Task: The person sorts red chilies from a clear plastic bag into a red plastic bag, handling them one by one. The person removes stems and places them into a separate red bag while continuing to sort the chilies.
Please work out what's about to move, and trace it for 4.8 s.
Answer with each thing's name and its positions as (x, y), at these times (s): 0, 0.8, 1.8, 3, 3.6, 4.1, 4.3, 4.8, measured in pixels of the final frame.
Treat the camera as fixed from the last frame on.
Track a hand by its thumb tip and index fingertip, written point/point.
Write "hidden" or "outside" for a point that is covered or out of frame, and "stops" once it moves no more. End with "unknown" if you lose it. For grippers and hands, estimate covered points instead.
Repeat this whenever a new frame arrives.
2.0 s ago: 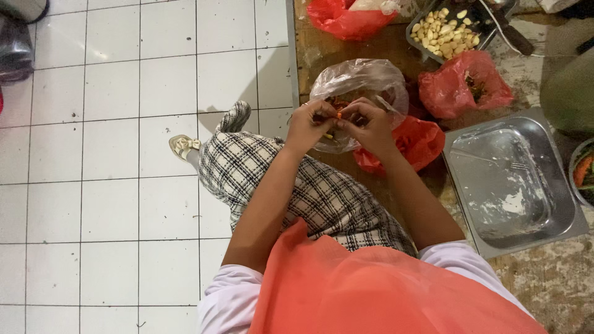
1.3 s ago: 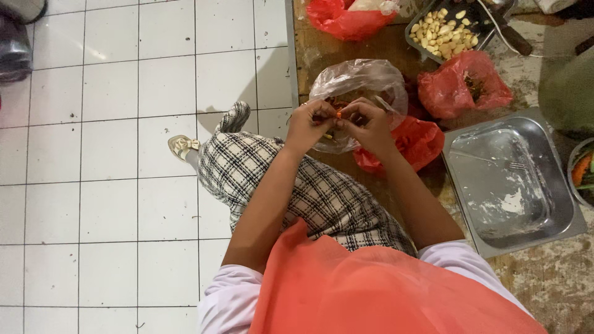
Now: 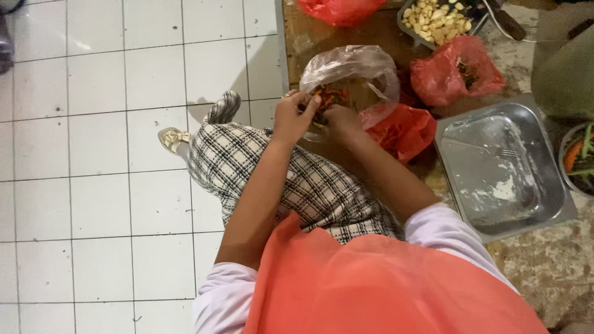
clear plastic bag of chilies: (349, 89) (349, 87) (349, 87) (346, 90) (341, 94) stops
left hand: (319, 98)/(310, 102) (320, 121)/(323, 105) (330, 113)/(330, 107) (311, 114)/(307, 101) (300, 110)/(294, 100) (290, 120)/(294, 102) (291, 116)/(292, 94) (300, 114)/(299, 98)
right hand: (326, 129)/(325, 122) (340, 121)/(345, 116) (347, 100)/(348, 94) (399, 116)/(402, 107) (326, 101)/(322, 93) (313, 117)/(311, 112) (305, 112)/(302, 111) (318, 102)/(319, 94)

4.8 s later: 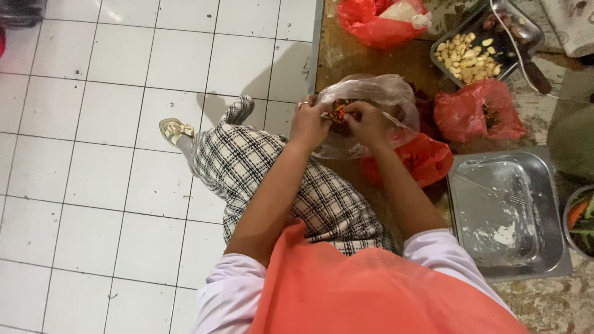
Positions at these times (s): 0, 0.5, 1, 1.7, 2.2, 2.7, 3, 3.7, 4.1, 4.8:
bright red chili: (341, 110) (352, 118) (355, 116) (354, 114) (358, 121) hidden hidden hidden hidden hidden
left hand: (326, 124)/(329, 109) (345, 121)/(345, 115) (348, 119)/(349, 110) (347, 119)/(346, 112) (350, 126)/(351, 111) (335, 120)/(334, 109) (333, 122)/(329, 109) (331, 114)/(331, 111) (329, 112)/(321, 103) (339, 117)/(346, 100)
right hand: (345, 116)/(348, 109) (359, 114)/(357, 109) (363, 117)/(364, 117) (364, 116)/(366, 109) (366, 126)/(368, 117) (417, 151)/(419, 134) (369, 137)/(369, 128) (380, 136)/(382, 127) (388, 133)/(390, 122) (367, 112)/(363, 107)

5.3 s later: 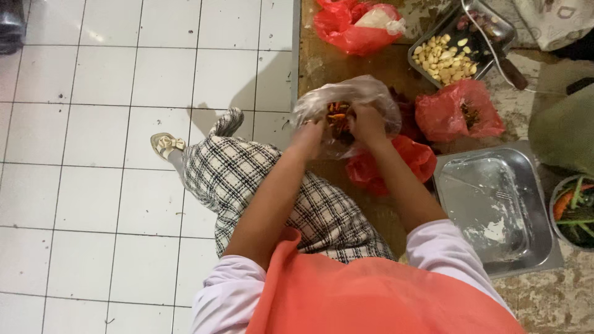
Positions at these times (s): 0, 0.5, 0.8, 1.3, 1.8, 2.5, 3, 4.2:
left hand: (324, 140)/(326, 120) (333, 124)/(337, 114) (337, 123)/(341, 113) (341, 123)/(340, 114) (345, 130)/(341, 120) (338, 131)/(340, 120) (329, 135)/(329, 121) (339, 126)/(338, 116)
right hand: (351, 118)/(352, 112) (350, 120)/(350, 115) (352, 119)/(352, 114) (358, 116)/(357, 113) (349, 126)/(346, 120) (401, 139)/(403, 129) (367, 116)/(360, 108) (345, 129)/(346, 119)

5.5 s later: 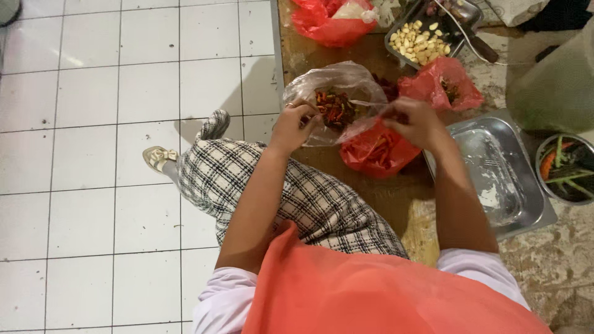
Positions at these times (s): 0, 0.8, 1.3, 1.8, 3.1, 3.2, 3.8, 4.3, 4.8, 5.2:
yellow-green chili: hidden hidden hidden hidden hidden hidden hidden (338, 108) (325, 124) (328, 121)
right hand: (385, 124)/(383, 117) (341, 112)/(336, 110) (336, 114)/(338, 105) (330, 118)/(330, 111) (370, 134)/(368, 127) (357, 126)/(353, 120) (340, 112)/(350, 113) (340, 113)/(343, 108) (331, 126)/(331, 120) (333, 125)/(331, 122)

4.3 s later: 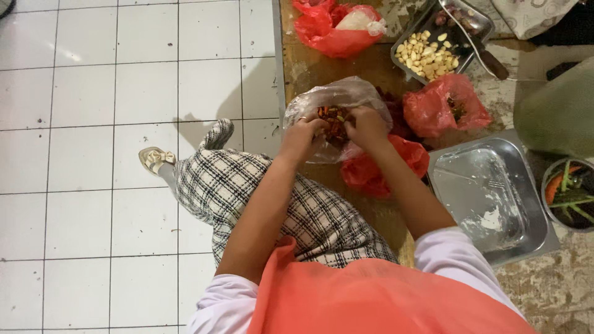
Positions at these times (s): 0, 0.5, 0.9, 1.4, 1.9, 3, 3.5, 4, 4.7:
yellow-green chili: (344, 118) (332, 135) (335, 132) (331, 125) (331, 132) hidden hidden hidden hidden
left hand: (322, 138)/(328, 125) (327, 136)/(330, 127) (330, 135)/(330, 128) (326, 130)/(327, 121) (329, 138)/(325, 128) (300, 137)/(300, 125) (297, 140)/(295, 116) (299, 140)/(293, 116) (298, 140)/(291, 115)
right hand: (346, 123)/(348, 118) (337, 137)/(338, 131) (340, 137)/(338, 134) (337, 123)/(337, 124) (337, 134)/(335, 127) (345, 122)/(342, 106) (328, 129)/(324, 124) (309, 126)/(310, 119) (325, 125)/(323, 120)

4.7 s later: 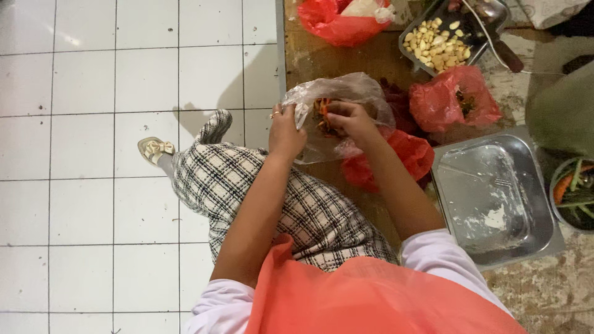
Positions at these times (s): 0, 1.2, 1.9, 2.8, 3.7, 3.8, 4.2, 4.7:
clear plastic bag of chilies: (338, 115) (333, 114) (326, 121) (330, 119) (332, 116) stops
left hand: (300, 131)/(292, 105) (301, 124)/(288, 99) (289, 131)/(276, 99) (293, 131)/(280, 101) (297, 128)/(287, 97) (296, 131)/(287, 98) (301, 128)/(296, 107) (307, 119)/(311, 103)
right hand: (329, 116)/(327, 110) (472, 91)/(478, 83) (308, 115)/(306, 111) (304, 116)/(305, 111) (387, 152)/(388, 137) (385, 149)/(383, 133) (310, 118)/(309, 115) (327, 109)/(331, 101)

